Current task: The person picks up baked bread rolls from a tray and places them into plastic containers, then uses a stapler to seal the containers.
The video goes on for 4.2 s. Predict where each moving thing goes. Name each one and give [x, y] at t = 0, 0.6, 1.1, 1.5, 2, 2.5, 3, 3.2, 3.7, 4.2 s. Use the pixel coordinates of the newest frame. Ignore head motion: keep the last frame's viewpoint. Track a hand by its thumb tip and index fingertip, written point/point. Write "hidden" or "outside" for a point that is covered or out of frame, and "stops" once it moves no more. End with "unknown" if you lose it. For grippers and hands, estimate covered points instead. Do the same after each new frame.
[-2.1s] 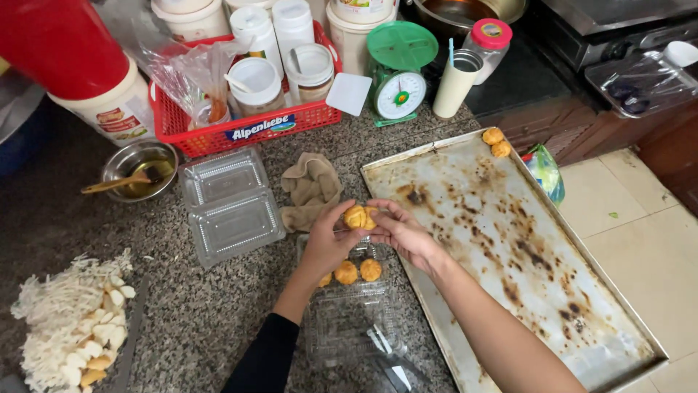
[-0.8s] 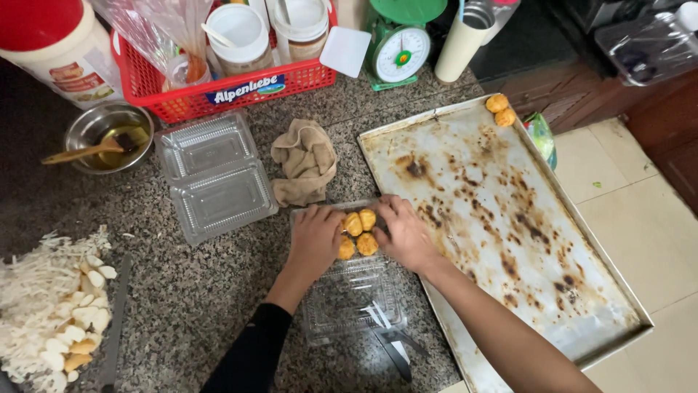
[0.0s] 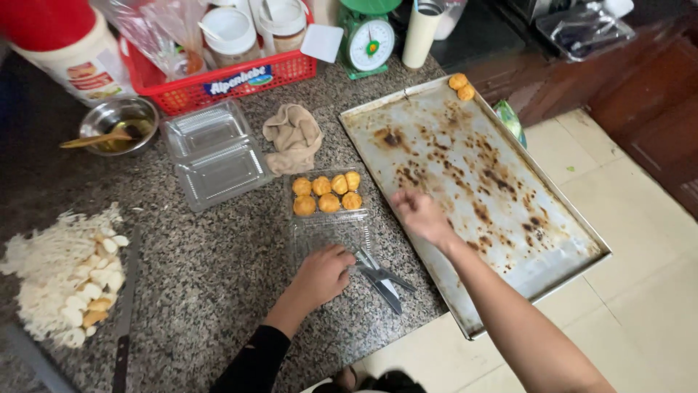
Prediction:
clear plastic clamshell container with rolls: [328, 216] [307, 300] [301, 331] [338, 311] [372, 322] [376, 324] [377, 324] [379, 322] [347, 293] [352, 287]
black stapler: [381, 281] [398, 298] [411, 293] [420, 321] [416, 340] [407, 345] [402, 342] [402, 339] [434, 331] [440, 317]
left hand: [348, 275]/[349, 266] [292, 345]/[301, 328] [287, 303]/[256, 283] [340, 308]/[330, 272] [375, 326]/[380, 294] [377, 328]/[385, 297] [378, 327]/[384, 298] [379, 326]/[385, 297] [353, 283]/[341, 258] [344, 321]/[329, 313]
right hand: [403, 205]/[395, 201] [397, 293]/[396, 302] [421, 275]/[397, 300] [437, 305]/[409, 338] [427, 337]/[424, 367] [416, 344]/[418, 367] [411, 342]/[415, 367] [409, 339]/[417, 369] [420, 333]/[415, 329] [425, 324]/[417, 305]

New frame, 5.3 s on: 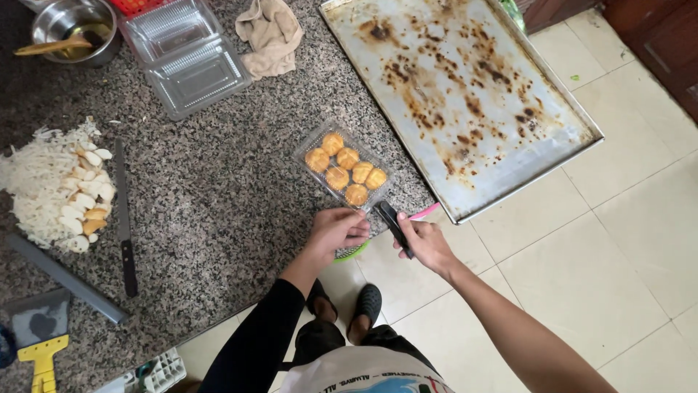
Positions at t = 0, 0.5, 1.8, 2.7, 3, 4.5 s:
clear plastic clamshell container with rolls: [346, 168] [347, 169] [342, 189] [315, 202] [319, 204] [313, 197]
black stapler: [394, 227] [387, 225] [428, 184] [404, 205] [397, 219] [387, 218]
left hand: [362, 213]/[365, 221] [366, 215]/[369, 222] [296, 212]/[293, 216] [359, 182]/[355, 182] [363, 192]/[360, 195] [355, 168]/[349, 179]
right hand: [400, 214]/[398, 244] [393, 215]/[399, 248] [411, 192]/[405, 173] [414, 192]/[403, 219] [409, 206]/[404, 235] [394, 208]/[395, 234]

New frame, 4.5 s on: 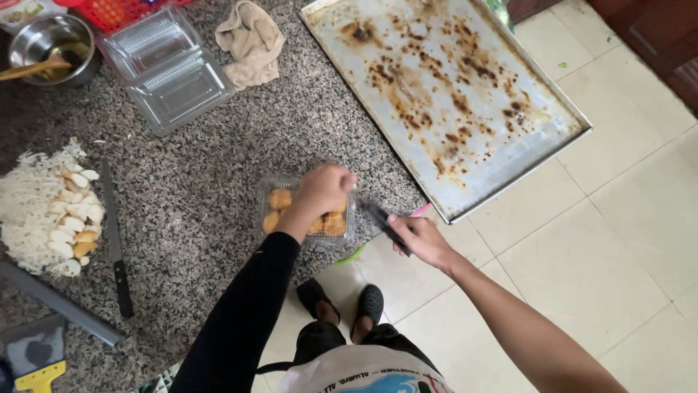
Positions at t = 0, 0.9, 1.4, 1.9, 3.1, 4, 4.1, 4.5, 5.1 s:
clear plastic clamshell container with rolls: [308, 211] [272, 267] outside outside outside hidden hidden hidden hidden
black stapler: [385, 226] [358, 198] stops
clear plastic clamshell container: [168, 69] [168, 69] [168, 69] [168, 69] [168, 69] [168, 69] [168, 69] [149, 82] [157, 73]
pair of golden bread rolls: hidden [295, 267] [162, 383] outside outside hidden hidden hidden hidden
left hand: [350, 177]/[345, 188] [258, 258]/[247, 271] [113, 371]/[107, 354] outside outside [193, 161]/[185, 153] [182, 141]/[175, 136] [190, 122]/[177, 115] [189, 113]/[185, 108]
right hand: [391, 217]/[393, 243] [319, 233]/[323, 217] [168, 345]/[197, 331] outside outside [304, 89]/[281, 99] [285, 74]/[268, 82] [229, 58]/[227, 69] [220, 96]/[221, 106]

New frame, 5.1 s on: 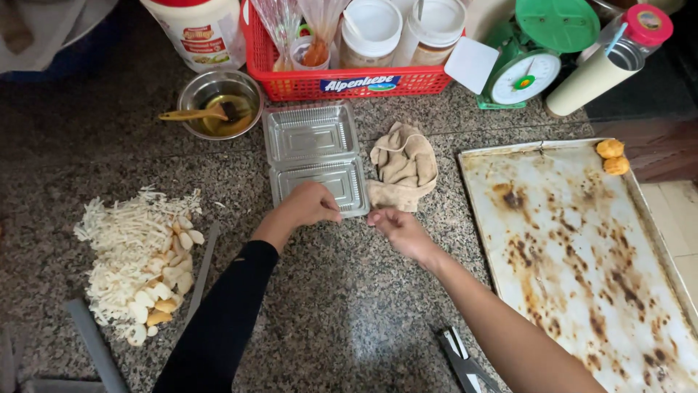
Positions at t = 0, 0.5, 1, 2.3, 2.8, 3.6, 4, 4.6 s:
clear plastic clamshell container: [316, 160] [312, 160] [297, 146] [468, 258] hidden hidden hidden [436, 268]
golden bread roll: [610, 148] [610, 148] [610, 148] [610, 148] [610, 148] [644, 143] [573, 184] [556, 210]
golden bread roll: [616, 166] [616, 166] [616, 166] [616, 166] [650, 158] [635, 185] [576, 221] [470, 219]
left hand: [339, 222]/[335, 212] [328, 187]/[323, 192] [308, 139]/[302, 139] [558, 210]/[559, 196] [612, 163]/[615, 152] [660, 144]/[662, 127] [585, 189]/[592, 163] [419, 208]/[410, 178]
right hand: [374, 218]/[368, 222] [349, 213]/[340, 208] [320, 226]/[317, 196] [622, 198]/[610, 196] [657, 160]/[692, 142] [648, 180]/[666, 170] [591, 223]/[605, 203] [480, 230]/[486, 211]

